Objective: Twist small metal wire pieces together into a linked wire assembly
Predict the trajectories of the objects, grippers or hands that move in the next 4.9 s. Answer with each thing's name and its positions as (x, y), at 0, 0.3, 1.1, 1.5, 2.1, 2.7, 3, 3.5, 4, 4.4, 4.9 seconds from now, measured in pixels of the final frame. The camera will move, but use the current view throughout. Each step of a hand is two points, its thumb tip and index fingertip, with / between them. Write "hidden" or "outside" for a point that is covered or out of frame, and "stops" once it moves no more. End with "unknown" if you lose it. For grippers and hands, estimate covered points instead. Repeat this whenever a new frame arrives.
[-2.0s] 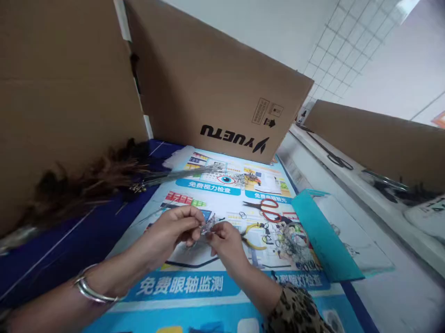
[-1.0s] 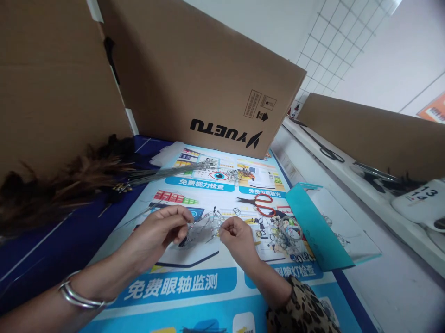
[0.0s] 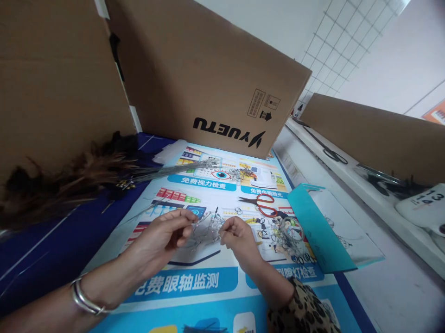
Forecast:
left hand: (194, 222)/(195, 219) (194, 218)/(195, 218) (204, 229)/(214, 226) (200, 228)/(211, 225) (199, 227)/(209, 224) (199, 223)/(207, 221) (197, 221)/(207, 218) (192, 222)/(206, 220) (191, 217)/(203, 220) (191, 219)/(199, 225) (201, 229)/(203, 228)
right hand: (223, 235)/(224, 231) (222, 230)/(226, 226) (216, 238)/(217, 232) (218, 235)/(219, 226) (211, 244)/(216, 233) (219, 231)/(220, 232) (222, 227)/(223, 226) (226, 224)/(226, 224) (224, 226)/(225, 221) stops

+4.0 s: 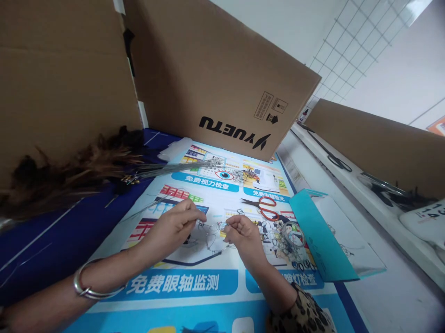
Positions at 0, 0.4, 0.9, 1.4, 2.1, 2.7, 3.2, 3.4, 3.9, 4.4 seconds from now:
linked silver wire assembly: (214, 230) (213, 231) (215, 233) (212, 235) (212, 237) (214, 240) (212, 241) (214, 241) (217, 235) (222, 227)
left hand: (195, 217)/(207, 220) (195, 219)/(203, 225) (205, 230)/(206, 229) (202, 227)/(208, 229) (203, 229)/(210, 228) (204, 232)/(210, 230) unknown
right hand: (227, 228)/(228, 223) (224, 228)/(227, 223) (225, 230)/(226, 225) (220, 236)/(221, 231) (225, 231)/(218, 230) (223, 234)/(221, 233) (221, 237)/(219, 233) (222, 237)/(220, 233) (226, 232)/(224, 228) (237, 220)/(235, 216)

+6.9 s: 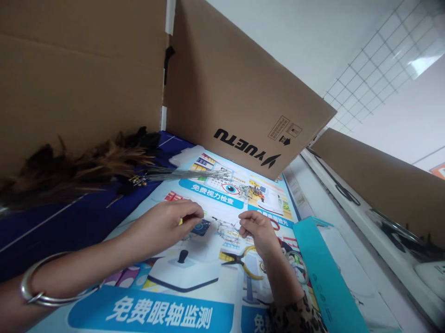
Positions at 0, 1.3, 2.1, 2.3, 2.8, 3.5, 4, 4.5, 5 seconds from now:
linked silver wire assembly: (222, 228) (224, 230) (223, 226) (223, 227) (221, 228) (218, 230) (216, 235) (216, 238) (209, 247)
left hand: (196, 218)/(199, 224) (203, 214)/(202, 215) (203, 213)/(203, 212) (204, 214)/(204, 212) (204, 213)/(202, 213) (204, 216)/(202, 212) (208, 228)/(206, 225) (210, 248)/(216, 249) (208, 276)/(219, 270)
right hand: (243, 221)/(241, 217) (244, 223)/(243, 220) (244, 226)/(242, 222) (243, 226)/(241, 222) (239, 227)/(239, 223) (231, 228)/(231, 225) (225, 233)/(225, 231) (217, 244)/(218, 241) (217, 261)/(218, 259)

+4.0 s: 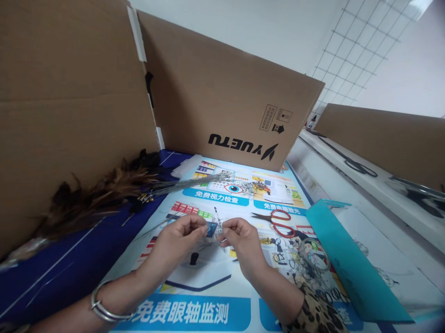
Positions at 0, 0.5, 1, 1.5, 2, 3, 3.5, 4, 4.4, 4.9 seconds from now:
linked silver wire assembly: (216, 232) (216, 234) (210, 244) (211, 245) (214, 243) (217, 242) stops
left hand: (208, 227)/(207, 224) (211, 245)/(217, 245) (209, 270)/(221, 264) (210, 283)/(225, 266) (207, 278)/(225, 263) (218, 283)/(227, 270) (222, 295)/(227, 273) (214, 288)/(229, 271) (207, 272)/(218, 265) (204, 262)/(217, 257)
right hand: (224, 229)/(225, 227) (218, 241)/(219, 237) (221, 256)/(222, 254) (223, 256)/(223, 255) (226, 252)/(227, 251) (226, 253)/(226, 251) (225, 254)/(227, 251) (227, 250)/(228, 248) stops

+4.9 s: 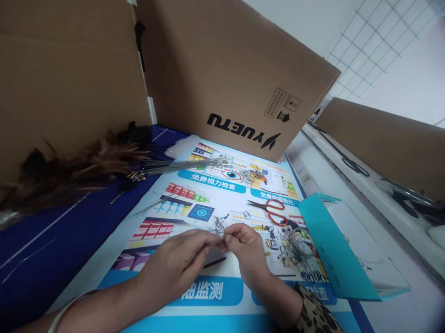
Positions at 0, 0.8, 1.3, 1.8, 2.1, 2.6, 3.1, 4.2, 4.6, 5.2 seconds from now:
linked silver wire assembly: (220, 229) (216, 234) (218, 231) (219, 235) (218, 234) (215, 236) (215, 239) (211, 240) (213, 240) (208, 237)
left hand: (205, 246)/(218, 242) (211, 227)/(207, 239) (210, 231)/(204, 240) (214, 240)/(218, 244) (213, 242)/(223, 243) (208, 236)/(213, 224) (198, 238)/(211, 243) (206, 236)/(212, 233) (208, 237)/(208, 235) (205, 229)/(202, 226)
right hand: (225, 235)/(227, 233) (230, 232)/(231, 230) (229, 233)/(231, 230) (226, 237)/(229, 233) (225, 238)/(229, 233) (227, 241)/(227, 233) (229, 238)/(229, 229) (222, 251)/(215, 235) (217, 260)/(208, 240) (248, 224)/(244, 226)

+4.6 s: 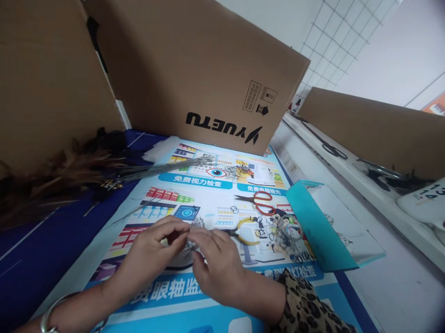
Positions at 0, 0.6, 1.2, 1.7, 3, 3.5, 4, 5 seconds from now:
linked silver wire assembly: (194, 235) (191, 234) (190, 232) (188, 230) (195, 236) (195, 236) (194, 238) (186, 246)
left hand: (190, 233)/(191, 232) (186, 226)/(185, 223) (186, 223)/(185, 221) (186, 224)/(188, 224) (189, 232)/(194, 234) (188, 232)/(191, 238) (186, 234)/(188, 237) (188, 230)/(183, 225)
right hand: (198, 253)/(187, 235) (232, 216)/(230, 219) (240, 215)/(237, 216) (226, 219)/(224, 220) (205, 235)/(201, 239) (205, 237)/(201, 239) (203, 236)/(200, 237) (206, 234)/(212, 227)

